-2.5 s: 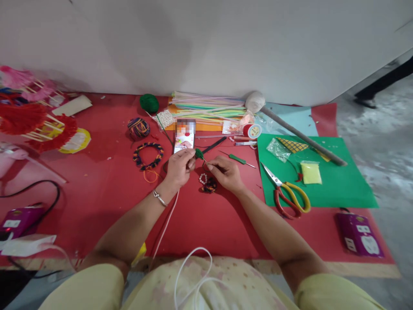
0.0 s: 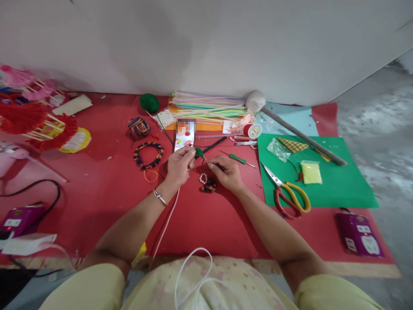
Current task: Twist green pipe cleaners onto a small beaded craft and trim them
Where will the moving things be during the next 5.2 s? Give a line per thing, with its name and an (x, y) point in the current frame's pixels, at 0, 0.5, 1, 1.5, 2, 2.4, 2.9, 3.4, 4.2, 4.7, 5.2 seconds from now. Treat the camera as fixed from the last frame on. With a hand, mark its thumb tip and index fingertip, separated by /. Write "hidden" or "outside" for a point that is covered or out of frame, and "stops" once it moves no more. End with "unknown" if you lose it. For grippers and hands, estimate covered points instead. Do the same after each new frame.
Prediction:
small green fuzzy craft piece: (199, 153) (198, 155) (198, 153) (199, 155) (199, 153) (199, 153) (200, 154) (201, 155) (206, 159) (210, 153) (213, 156)
thin needle-like stick: (206, 160) (205, 161) (205, 160) (205, 162) (206, 160) (207, 160) (207, 161) (208, 161) (207, 152) (206, 146) hidden
left hand: (197, 151)/(195, 154) (196, 148)/(193, 156) (196, 149)/(192, 154) (198, 151)/(195, 155) (196, 151)/(193, 153) (195, 151)/(193, 153) (197, 152)/(196, 155) (198, 152)/(197, 155) (204, 156)/(204, 155) (202, 153)/(187, 129) (212, 155)/(212, 152)
right hand: (209, 165)/(207, 166) (209, 166)/(206, 167) (209, 165)/(207, 167) (210, 165)/(206, 166) (211, 163)/(208, 165) (211, 164)/(207, 165) (213, 164)/(208, 165) (213, 163)/(208, 165) (211, 163)/(209, 166) (215, 158)/(212, 160) (211, 162)/(213, 158)

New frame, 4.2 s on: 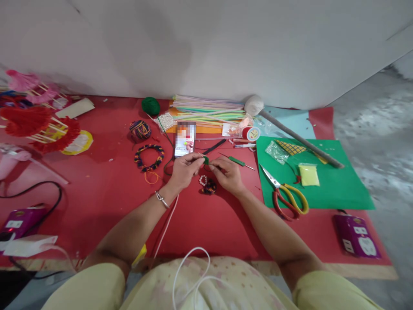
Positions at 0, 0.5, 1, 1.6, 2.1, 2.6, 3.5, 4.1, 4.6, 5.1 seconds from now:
small green fuzzy craft piece: (206, 161) (210, 155) (212, 158) (212, 165) (219, 175) (220, 176) (213, 175) (217, 174) stops
thin needle-like stick: (207, 154) (206, 149) hidden hidden (220, 157) (224, 157) (224, 156) stops
left hand: (204, 158)/(204, 158) (202, 155)/(188, 132) (212, 157)/(212, 154) (212, 161)/(208, 160) (222, 174)/(216, 173) (222, 179)/(215, 179) (214, 171)/(215, 173) (220, 172)/(215, 175) (221, 176)/(215, 180) (222, 171)/(221, 173)
right hand: (211, 166)/(209, 168) (215, 161)/(212, 162) (211, 164)/(213, 160) (217, 163)/(215, 164) (221, 161)/(219, 164) (226, 156)/(223, 159) (215, 167)/(214, 162) (220, 161)/(221, 163) (225, 156)/(225, 158) (225, 160)/(224, 161)

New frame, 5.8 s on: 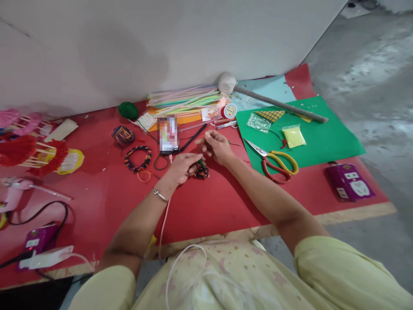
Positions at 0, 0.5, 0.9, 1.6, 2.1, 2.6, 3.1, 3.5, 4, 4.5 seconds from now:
small green fuzzy craft piece: (201, 161) (201, 157) (202, 157) (203, 158) (191, 148) (193, 148) (195, 150) (191, 149) (193, 152) (194, 152)
thin needle-like stick: (207, 133) (211, 129) (213, 127) (213, 126) (209, 134) hidden hidden hidden hidden (202, 132)
left hand: (204, 155)/(204, 160) (205, 158)/(205, 154) (204, 161)/(204, 155) (205, 164)/(203, 156) (190, 154)/(192, 149) (189, 151)/(189, 143) (192, 151)/(192, 147) (192, 151)/(192, 146) (194, 152)/(194, 154) (193, 152)/(194, 152)
right hand: (205, 133)/(208, 137) (209, 129)/(211, 130) (212, 127)/(213, 128) (212, 127)/(213, 129) (201, 141)/(201, 142) (196, 149)/(199, 146) (196, 150)/(198, 148) (200, 141)/(198, 136) (195, 150)/(194, 146) (197, 143)/(195, 138)

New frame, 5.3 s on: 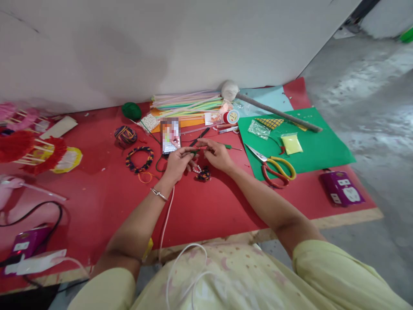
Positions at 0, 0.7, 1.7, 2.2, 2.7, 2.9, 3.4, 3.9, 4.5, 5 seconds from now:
scissors with red and yellow handles: (271, 165) (268, 164) (220, 169) (220, 163) (223, 166) (224, 168) (224, 170) stops
left hand: (196, 155)/(196, 150) (190, 151)/(194, 151) (194, 152)/(194, 152) (196, 150)/(194, 149) (197, 152)/(196, 147) (198, 150)/(192, 147) (189, 141)/(195, 149) (198, 153)/(196, 153) stops
right hand: (207, 152)/(198, 140) (274, 174)/(272, 159) (217, 159)/(222, 183) (215, 156)/(220, 175) unknown

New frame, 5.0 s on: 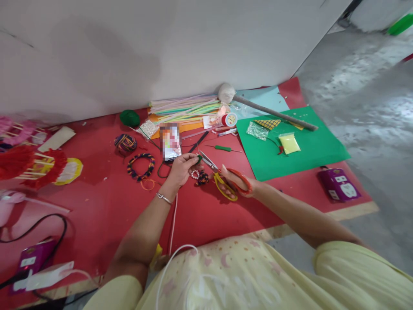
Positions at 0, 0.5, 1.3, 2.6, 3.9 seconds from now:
scissors with red and yellow handles: (225, 177) (237, 181) (245, 172) stops
right hand: (221, 165)/(214, 180) (228, 183)/(227, 185) (203, 161)/(199, 158) (202, 160)/(200, 162) (203, 158)/(201, 161)

